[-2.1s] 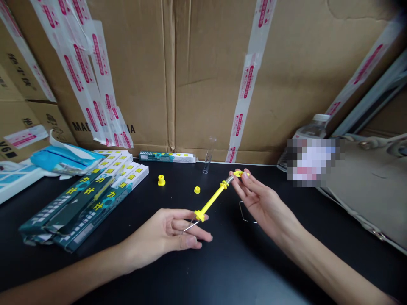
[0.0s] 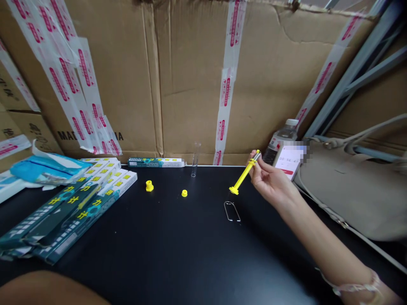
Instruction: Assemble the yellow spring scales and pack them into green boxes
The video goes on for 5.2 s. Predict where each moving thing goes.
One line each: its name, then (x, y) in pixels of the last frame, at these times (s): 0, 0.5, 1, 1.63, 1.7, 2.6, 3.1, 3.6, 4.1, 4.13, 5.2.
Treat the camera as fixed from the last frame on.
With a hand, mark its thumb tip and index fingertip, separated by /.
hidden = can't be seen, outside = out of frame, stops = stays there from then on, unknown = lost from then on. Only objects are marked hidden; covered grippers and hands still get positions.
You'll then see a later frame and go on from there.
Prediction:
yellow spring rod with hook: (245, 173) (245, 175) (229, 185) (213, 219) (215, 226) (188, 246) (191, 245) (188, 235) (180, 229) (179, 229) (191, 215)
clear plastic tube: (195, 160) (195, 160) (193, 156) (165, 178) (167, 179) (163, 177) (169, 175) (164, 174) (161, 175) stops
right hand: (253, 157)/(255, 146) (250, 157)/(252, 146) (236, 161)/(236, 152) (207, 184)/(205, 178) (206, 186)/(203, 179) (181, 203)/(191, 195) (178, 204)/(189, 200) (180, 209)/(188, 191) (179, 207)/(183, 195) (180, 206)/(184, 195) (183, 212)/(185, 190)

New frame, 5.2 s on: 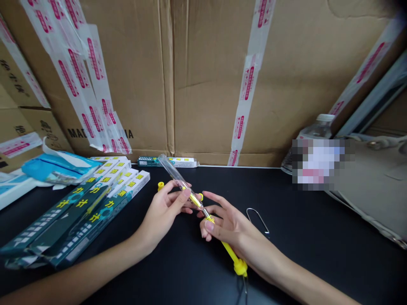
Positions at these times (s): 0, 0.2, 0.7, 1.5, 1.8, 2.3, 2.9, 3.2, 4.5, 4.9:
yellow spring rod with hook: (213, 225) (212, 225) (211, 221) (203, 215) (202, 209) (198, 209) (190, 197) (190, 194) (193, 192) (193, 196)
clear plastic tube: (177, 178) (180, 180) (183, 181) (177, 177) (178, 178) (173, 176) (179, 177) (183, 181) (189, 184) (184, 185)
left hand: (194, 188)/(191, 187) (195, 190)/(193, 189) (199, 193)/(195, 191) (193, 187)/(190, 185) (196, 190)/(192, 186) (190, 186)/(186, 183) (197, 191)/(192, 187) (199, 194)/(194, 189) (204, 203)/(203, 196) (204, 201)/(200, 195)
right hand: (205, 222)/(202, 194) (204, 222)/(203, 193) (200, 221)/(208, 199) (204, 221)/(207, 200) (206, 216)/(208, 199) (202, 246)/(206, 226) (207, 232)/(207, 231) (205, 224)/(205, 229) (205, 222)/(204, 219) (208, 218)/(211, 220)

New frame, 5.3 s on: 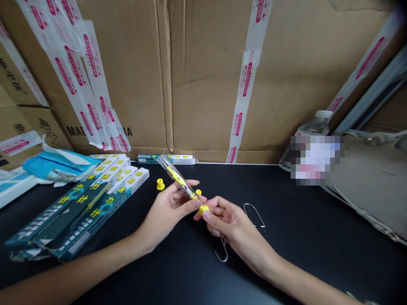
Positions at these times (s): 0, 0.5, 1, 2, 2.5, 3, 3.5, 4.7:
yellow spring rod with hook: (193, 197) (193, 199) (192, 200) (179, 191) (188, 189) (193, 195) (184, 183) (169, 188)
clear plastic tube: (179, 179) (175, 182) (175, 182) (160, 172) (185, 181) (191, 186) (182, 179) (169, 186)
left hand: (202, 198)/(198, 183) (200, 200)/(197, 195) (200, 201)/(197, 195) (184, 182)/(179, 181) (203, 205)/(202, 200) (208, 210)/(210, 197) (199, 194)/(198, 186) (172, 191)/(179, 201)
right hand: (202, 211)/(206, 212) (198, 211)/(200, 219) (199, 212)/(202, 222) (200, 214)/(205, 201) (197, 220)/(202, 206) (198, 219)/(204, 208) (201, 213)/(204, 206) (196, 206)/(187, 206)

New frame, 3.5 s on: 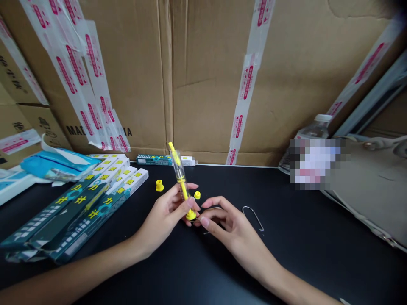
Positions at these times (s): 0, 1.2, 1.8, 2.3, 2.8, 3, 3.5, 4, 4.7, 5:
yellow spring rod with hook: (183, 185) (168, 190) (163, 193) (171, 204) (175, 217) (176, 216) (175, 219) stops
clear plastic tube: (182, 181) (169, 188) (164, 191) (174, 200) (179, 216) (179, 215) (178, 218) stops
large yellow flanged cap: (160, 186) (160, 186) (162, 185) (219, 198) (227, 194) (224, 196) (219, 203) (217, 206) (214, 207) (214, 204)
left hand: (198, 197)/(198, 188) (171, 193)/(178, 203) (167, 195)/(173, 206) (172, 207)/(178, 216) (181, 220)/(179, 230) (180, 220)/(179, 229) (179, 222)/(183, 215) (178, 225)/(182, 206) (178, 225)/(183, 213) (177, 227)/(183, 213)
right hand: (200, 215)/(203, 208) (195, 209)/(186, 208) (167, 189)/(163, 190) (219, 204)/(218, 200) (226, 198)/(226, 190) (223, 200)/(223, 192) (218, 208)/(215, 200) (216, 211)/(211, 196) (217, 210)/(211, 199) (218, 204)/(210, 196)

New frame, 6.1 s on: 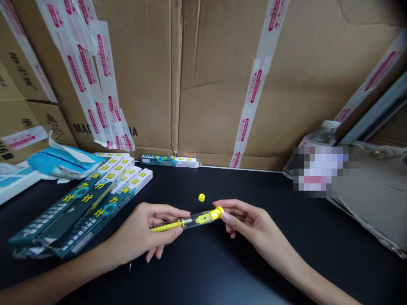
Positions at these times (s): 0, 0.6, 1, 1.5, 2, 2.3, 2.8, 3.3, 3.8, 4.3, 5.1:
yellow spring rod with hook: (178, 224) (179, 225) (178, 224) (178, 224) (178, 225) (178, 227) (178, 228) (178, 229) (179, 226) (179, 229) (180, 236)
clear plastic tube: (182, 223) (183, 224) (182, 223) (182, 224) (182, 225) (181, 227) (182, 228) (181, 228) (182, 226) (182, 228) (183, 235)
large yellow flanged cap: (217, 213) (218, 216) (217, 213) (216, 215) (217, 217) (216, 218) (216, 223) (216, 222) (217, 214) (217, 221) (221, 227)
left hand: (185, 231)/(189, 218) (185, 231)/(190, 219) (184, 229)/(188, 219) (185, 229)/(189, 220) (185, 230)/(188, 221) (185, 230)/(188, 222) (184, 234)/(189, 223) (182, 235)/(188, 222) (182, 234)/(188, 221) (182, 236)/(188, 223) (184, 240)/(192, 229)
right hand: (219, 213)/(212, 206) (220, 211)/(211, 211) (220, 213)/(212, 207) (218, 218)/(212, 208) (217, 223)/(215, 213) (216, 221)/(213, 214) (216, 219)/(218, 228) (216, 218)/(216, 224) (218, 215)/(215, 209) (217, 217)/(217, 224) (220, 213)/(225, 239)

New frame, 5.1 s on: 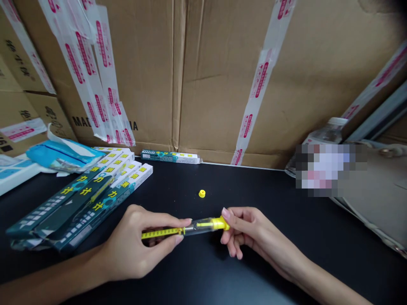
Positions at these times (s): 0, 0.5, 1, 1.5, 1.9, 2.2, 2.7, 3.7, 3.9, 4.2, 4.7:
yellow spring rod with hook: (179, 231) (181, 235) (178, 224) (179, 227) (179, 222) (178, 224) (177, 215) (174, 203) stops
clear plastic tube: (182, 230) (184, 234) (182, 224) (182, 226) (182, 222) (182, 224) (181, 214) (177, 201) stops
large yellow flanged cap: (221, 223) (225, 227) (221, 214) (217, 218) (216, 212) (213, 217) (213, 203) (205, 188) stops
left hand: (183, 235)/(192, 224) (183, 238)/(193, 227) (181, 231)/(188, 219) (183, 233)/(190, 221) (184, 227)/(189, 215) (185, 230)/(190, 218) (185, 218)/(187, 208) (179, 204)/(181, 195) stops
right hand: (220, 208)/(225, 235) (218, 204)/(232, 248) (219, 227)/(219, 203) (217, 226)/(211, 213) (220, 216)/(217, 204) (215, 223)/(216, 212) (236, 188)/(236, 207) (225, 198)/(226, 195) (228, 196)/(219, 209) (225, 198)/(225, 224) (228, 204)/(213, 193)

